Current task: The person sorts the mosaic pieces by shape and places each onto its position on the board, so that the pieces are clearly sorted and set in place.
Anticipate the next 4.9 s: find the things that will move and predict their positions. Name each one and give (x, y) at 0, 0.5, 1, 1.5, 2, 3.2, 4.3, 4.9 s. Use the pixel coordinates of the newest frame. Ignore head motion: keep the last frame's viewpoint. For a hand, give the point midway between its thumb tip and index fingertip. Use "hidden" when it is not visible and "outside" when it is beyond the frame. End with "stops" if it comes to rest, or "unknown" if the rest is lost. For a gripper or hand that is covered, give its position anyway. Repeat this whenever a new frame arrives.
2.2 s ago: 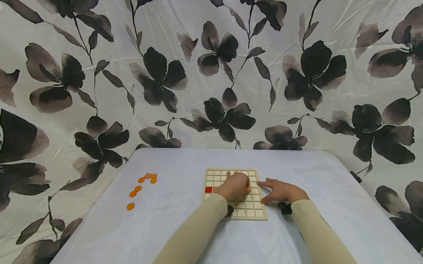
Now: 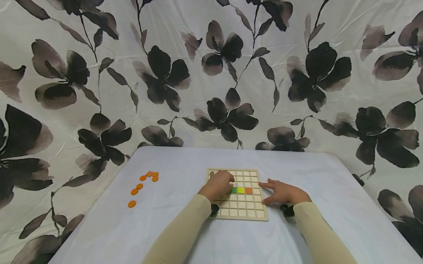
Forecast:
left hand: (228, 183) (214, 180) (202, 177) (190, 177) (177, 176) (157, 173) (145, 173) (144, 174)

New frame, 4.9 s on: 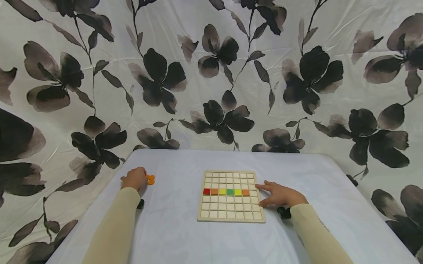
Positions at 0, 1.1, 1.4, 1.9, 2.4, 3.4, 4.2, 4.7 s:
orange square tile: hidden (148, 175) (151, 172) (160, 170) (168, 170) (184, 174) (200, 180) (211, 183)
left hand: (140, 177) (142, 176) (146, 174) (154, 171) (163, 171) (179, 175) (195, 181) (205, 183)

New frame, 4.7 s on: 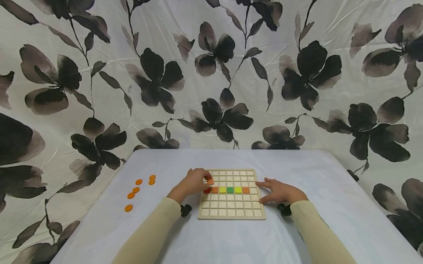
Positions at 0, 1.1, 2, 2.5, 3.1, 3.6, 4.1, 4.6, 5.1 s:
orange square tile: (210, 182) (231, 184) (244, 187) (249, 188) (253, 189) stops
left hand: (205, 181) (226, 184) (237, 185) (243, 188) (247, 188) stops

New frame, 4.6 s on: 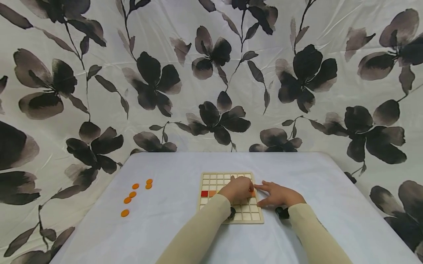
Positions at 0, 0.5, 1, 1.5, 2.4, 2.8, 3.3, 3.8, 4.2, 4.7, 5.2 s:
left hand: (246, 192) (245, 191) (239, 189) (226, 189) (198, 188) (186, 189) (173, 188) (163, 188) (157, 187) (150, 186) (146, 186)

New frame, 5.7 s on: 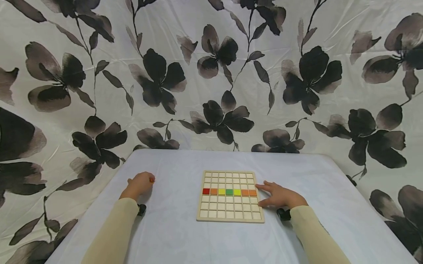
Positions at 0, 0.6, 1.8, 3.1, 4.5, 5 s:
orange round disc: (151, 181) (152, 180) (158, 181) (181, 177) (202, 181) (205, 183)
left hand: (149, 181) (147, 182) (154, 181) (178, 178) (197, 180) (201, 182)

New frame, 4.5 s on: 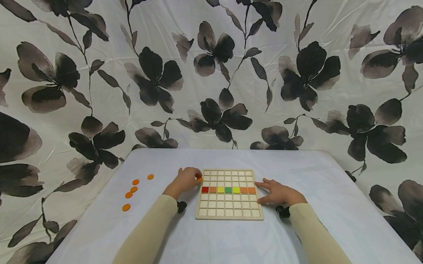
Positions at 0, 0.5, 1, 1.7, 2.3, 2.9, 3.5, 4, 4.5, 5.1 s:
left hand: (196, 179) (200, 181) (200, 182) (202, 182) (202, 183) (202, 182) (194, 181) (183, 181) (169, 184) (151, 193)

